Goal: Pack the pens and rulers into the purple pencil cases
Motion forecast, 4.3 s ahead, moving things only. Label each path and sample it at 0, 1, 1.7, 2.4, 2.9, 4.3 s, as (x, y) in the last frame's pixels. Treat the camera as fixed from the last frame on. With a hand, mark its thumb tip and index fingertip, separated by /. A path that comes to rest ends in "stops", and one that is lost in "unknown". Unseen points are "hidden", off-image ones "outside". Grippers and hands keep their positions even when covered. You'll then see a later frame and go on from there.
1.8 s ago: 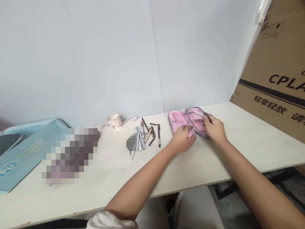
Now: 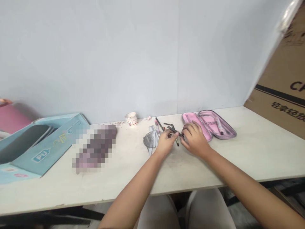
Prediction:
pen with bright pink cap: (158, 125) (158, 125) (158, 125) (158, 125) (173, 127) (156, 131)
left hand: (179, 133)/(178, 134) (224, 136)/(224, 135) (155, 133)/(157, 130) (150, 130)/(151, 128) unknown
right hand: (182, 137)/(181, 134) (229, 130)/(230, 128) (192, 129)/(191, 127) (155, 129)/(158, 126) (169, 129)/(169, 121) (177, 126)/(178, 127)

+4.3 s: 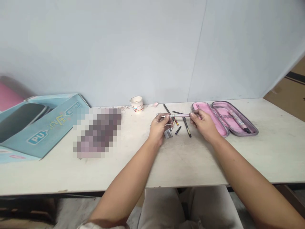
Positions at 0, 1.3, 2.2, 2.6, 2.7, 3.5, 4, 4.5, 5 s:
slim white pen: (182, 115) (182, 122) (179, 122) (174, 117) (174, 118) (186, 117) (180, 120) stops
left hand: (170, 115)/(169, 116) (182, 125)/(182, 122) (180, 128)/(182, 122) (177, 122)/(175, 119) (177, 123)/(175, 119) (174, 125)/(178, 122) stops
right hand: (191, 114)/(191, 115) (188, 117)/(189, 117) (181, 123)/(182, 112) (184, 126)/(183, 121) (183, 127)/(182, 123) (197, 114)/(193, 113) (189, 116)/(189, 118) stops

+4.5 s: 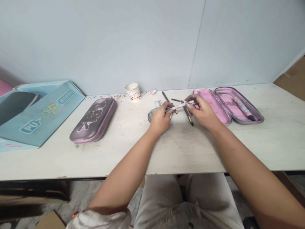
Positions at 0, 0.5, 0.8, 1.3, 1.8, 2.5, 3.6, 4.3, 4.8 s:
slim white pen: (179, 106) (180, 106) (179, 107) (180, 109) (170, 101) (182, 113) (220, 100) hidden hidden
pen with bright pink cap: hidden hidden hidden hidden hidden (202, 99) (242, 80) (248, 103) (248, 103)
left hand: (171, 111)/(174, 109) (172, 111)/(175, 109) (171, 111)/(175, 108) (173, 110)/(176, 107) (174, 104)/(177, 103) (182, 118)/(179, 119) (231, 100)/(231, 100) (241, 117)/(236, 110) (176, 115)/(175, 109)
right hand: (187, 104)/(186, 105) (187, 105)/(185, 105) (187, 105)/(185, 106) (189, 102)/(195, 114) (181, 108)/(184, 114) (201, 102)/(208, 96) (237, 89)/(231, 89) (245, 100)/(248, 102) (196, 100)/(195, 99)

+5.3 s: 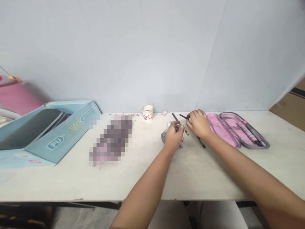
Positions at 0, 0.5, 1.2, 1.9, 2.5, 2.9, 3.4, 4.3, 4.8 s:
short black pen: (184, 116) (214, 127) (232, 130) (249, 134) stops
short yellow pencil: (183, 134) (189, 130) (190, 130) (191, 130) (197, 130) (205, 124) (205, 123) (200, 132) (201, 136)
small pink pencil sharpener: (164, 113) (164, 113) (164, 113) (164, 113) (164, 113) (164, 113) (173, 110) (196, 131) (196, 134)
left hand: (183, 127)/(181, 124) (215, 130)/(217, 127) (210, 127)/(207, 123) (193, 133)/(194, 135) (191, 129)/(191, 135) (165, 114)/(164, 114) (173, 111)/(174, 110) (204, 133)/(200, 132) (201, 138)/(201, 136)
right hand: (187, 121)/(188, 119) (224, 133)/(220, 132) (247, 131)/(246, 129) (192, 128)/(191, 129) (202, 133)/(198, 132) (211, 127)/(206, 126) (208, 126)/(204, 125) (203, 136)/(200, 137) (201, 136)/(202, 145)

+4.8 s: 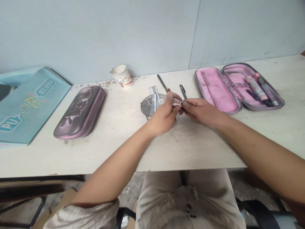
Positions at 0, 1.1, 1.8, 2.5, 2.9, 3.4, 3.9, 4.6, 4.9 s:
short yellow pencil: (180, 104) (184, 100) (182, 99) (181, 104) (181, 104) (183, 96) (185, 95) (259, 70) (254, 77)
small pink pencil sharpener: (176, 102) (180, 99) (176, 99) (175, 103) (173, 101) (164, 96) (166, 96) (228, 80) (250, 81)
left hand: (181, 107)/(182, 105) (186, 103)/(185, 99) (183, 100)/(182, 98) (180, 106)/(179, 104) (178, 102)/(176, 100) (171, 94)/(169, 94) (172, 95)/(171, 95) (246, 80)/(232, 81) (270, 83)/(251, 84)
right hand: (181, 104)/(183, 115) (187, 102)/(186, 107) (187, 104)/(184, 105) (182, 107)/(182, 112) (186, 106)/(184, 110) (186, 102)/(182, 95) (187, 102)/(180, 91) (257, 71)/(252, 72) (254, 79)/(255, 76)

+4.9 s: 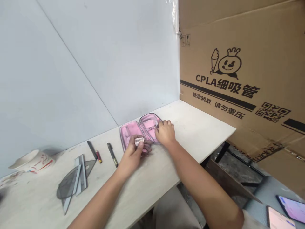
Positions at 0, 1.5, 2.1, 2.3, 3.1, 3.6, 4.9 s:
short yellow pencil: (156, 127) hidden hidden hidden (159, 137) (159, 137) hidden
small pink pencil sharpener: (139, 141) outside outside outside (145, 119) hidden hidden
short red pencil: (99, 156) (99, 156) (99, 156) (99, 156) (99, 156) hidden (149, 134)
white paper cup: (34, 163) (27, 202) (34, 193) (36, 176) stops
left hand: (146, 140)/(144, 140) outside outside outside (143, 124)/(144, 118) (125, 126)/(127, 122) (149, 141)/(151, 141)
right hand: (156, 128)/(159, 125) (13, 210)/(32, 197) (21, 199)/(36, 189) (31, 188)/(35, 180) (147, 120)/(145, 117) (142, 123)/(143, 122) (151, 142)/(154, 138)

